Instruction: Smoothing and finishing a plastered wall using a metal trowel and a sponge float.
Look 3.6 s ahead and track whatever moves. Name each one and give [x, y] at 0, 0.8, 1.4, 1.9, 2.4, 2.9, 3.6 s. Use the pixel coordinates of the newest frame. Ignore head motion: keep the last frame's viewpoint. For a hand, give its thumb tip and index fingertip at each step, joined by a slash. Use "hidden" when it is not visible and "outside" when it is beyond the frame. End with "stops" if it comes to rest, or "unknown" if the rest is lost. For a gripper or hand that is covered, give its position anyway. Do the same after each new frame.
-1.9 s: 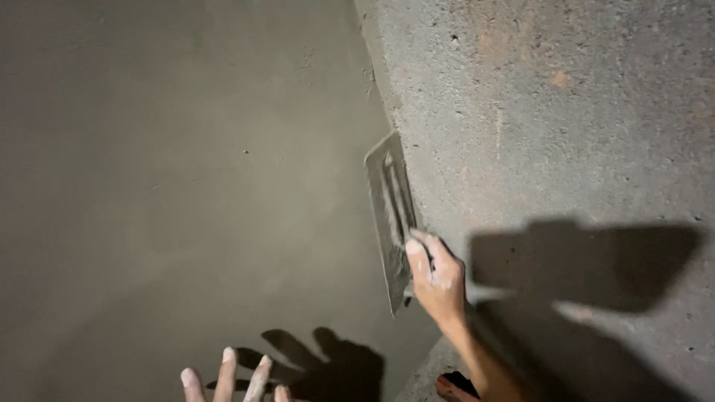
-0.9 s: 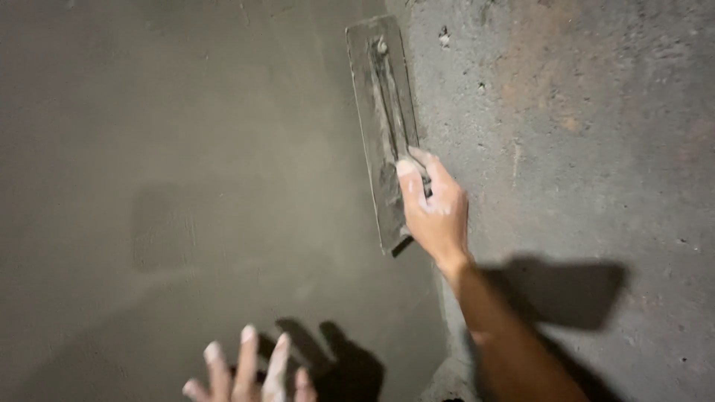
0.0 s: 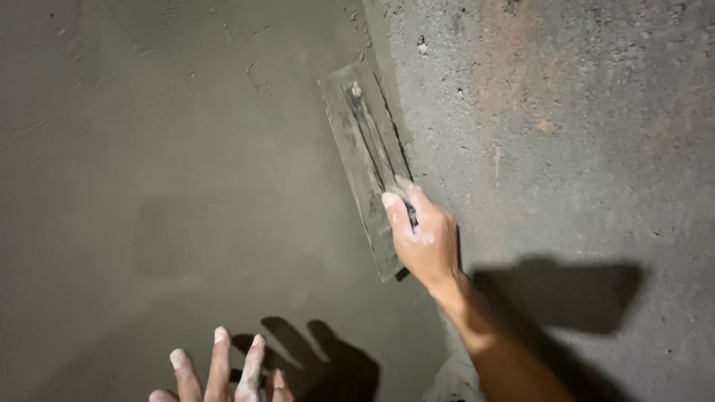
rectangular metal trowel: [371, 170] [405, 306] [351, 171] [397, 278] [345, 115] [347, 178] [372, 102]
left hand: [276, 364]/[257, 336] [279, 355]/[258, 332] [279, 357]/[260, 333] [267, 358]/[248, 334] [269, 354]/[250, 325] [266, 351]/[248, 327] [267, 345]/[251, 323]
right hand: [391, 197]/[399, 178] [421, 321]/[431, 307] [369, 199]/[380, 180] [416, 294]/[416, 279] [366, 141]/[367, 133] [373, 215]/[371, 194] [376, 125]/[382, 107]

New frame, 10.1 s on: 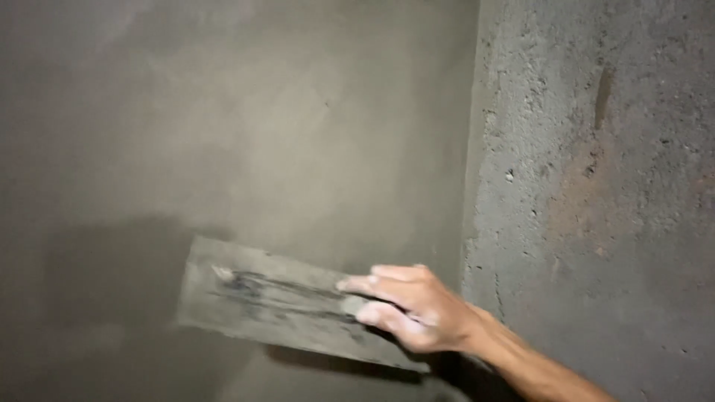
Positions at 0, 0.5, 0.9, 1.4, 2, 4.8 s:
rectangular metal trowel: [302, 304] [378, 191] [406, 275] [399, 284] [395, 298] [263, 174]
right hand: [367, 296]/[354, 277] [424, 196]/[417, 184] [426, 279]/[413, 279] [421, 287]/[408, 288] [417, 301]/[406, 304] [300, 192]/[335, 193]

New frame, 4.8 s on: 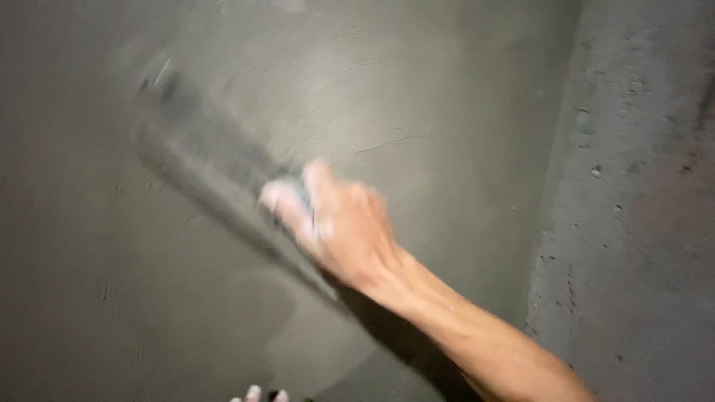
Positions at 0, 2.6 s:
rectangular metal trowel: [246, 179] outside
right hand: [283, 194]/[321, 193] outside

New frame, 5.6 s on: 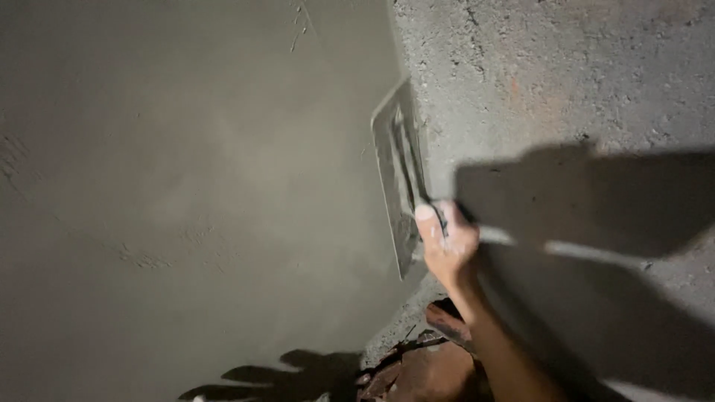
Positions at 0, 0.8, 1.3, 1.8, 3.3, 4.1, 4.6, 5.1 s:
rectangular metal trowel: [402, 179] [400, 233] [434, 196] [355, 330] [388, 262] [398, 263] [401, 272] [408, 258]
right hand: [426, 213]/[432, 209] [408, 271]/[414, 267] [442, 229]/[450, 230] [376, 345]/[390, 333] [469, 220]/[452, 225] [510, 224]/[494, 210] [461, 249]/[449, 246] [468, 229]/[459, 235]

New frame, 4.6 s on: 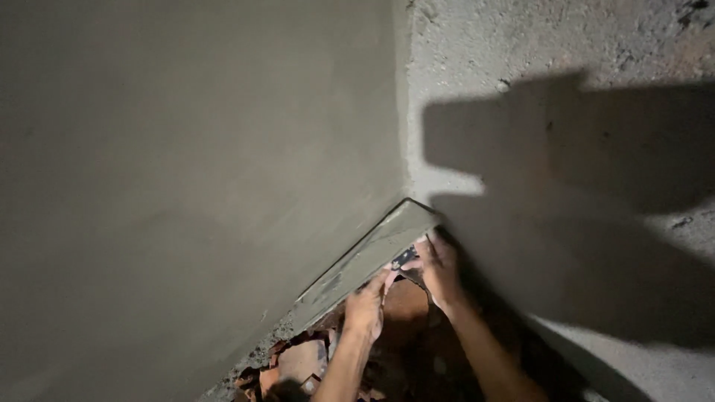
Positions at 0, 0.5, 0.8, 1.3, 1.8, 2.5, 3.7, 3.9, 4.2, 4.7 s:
rectangular metal trowel: [363, 262] [368, 249] [364, 234] [295, 80] [389, 248] [366, 239] [378, 251] [376, 251] [359, 250] outside
left hand: [386, 272]/[378, 261] [393, 250]/[396, 249] [397, 229]/[402, 228] [377, 31]/[413, 56] [410, 255]/[404, 257] [396, 235]/[400, 236] [401, 256]/[399, 247] [401, 255]/[400, 248] [390, 245]/[399, 248] outside
right hand: [422, 239]/[411, 237] [428, 220]/[420, 226] [447, 198]/[434, 215] [476, 19]/[454, 69] [455, 219]/[448, 211] [437, 210]/[431, 215] [440, 231]/[430, 225] [438, 227]/[428, 224] [432, 212]/[423, 225] outside

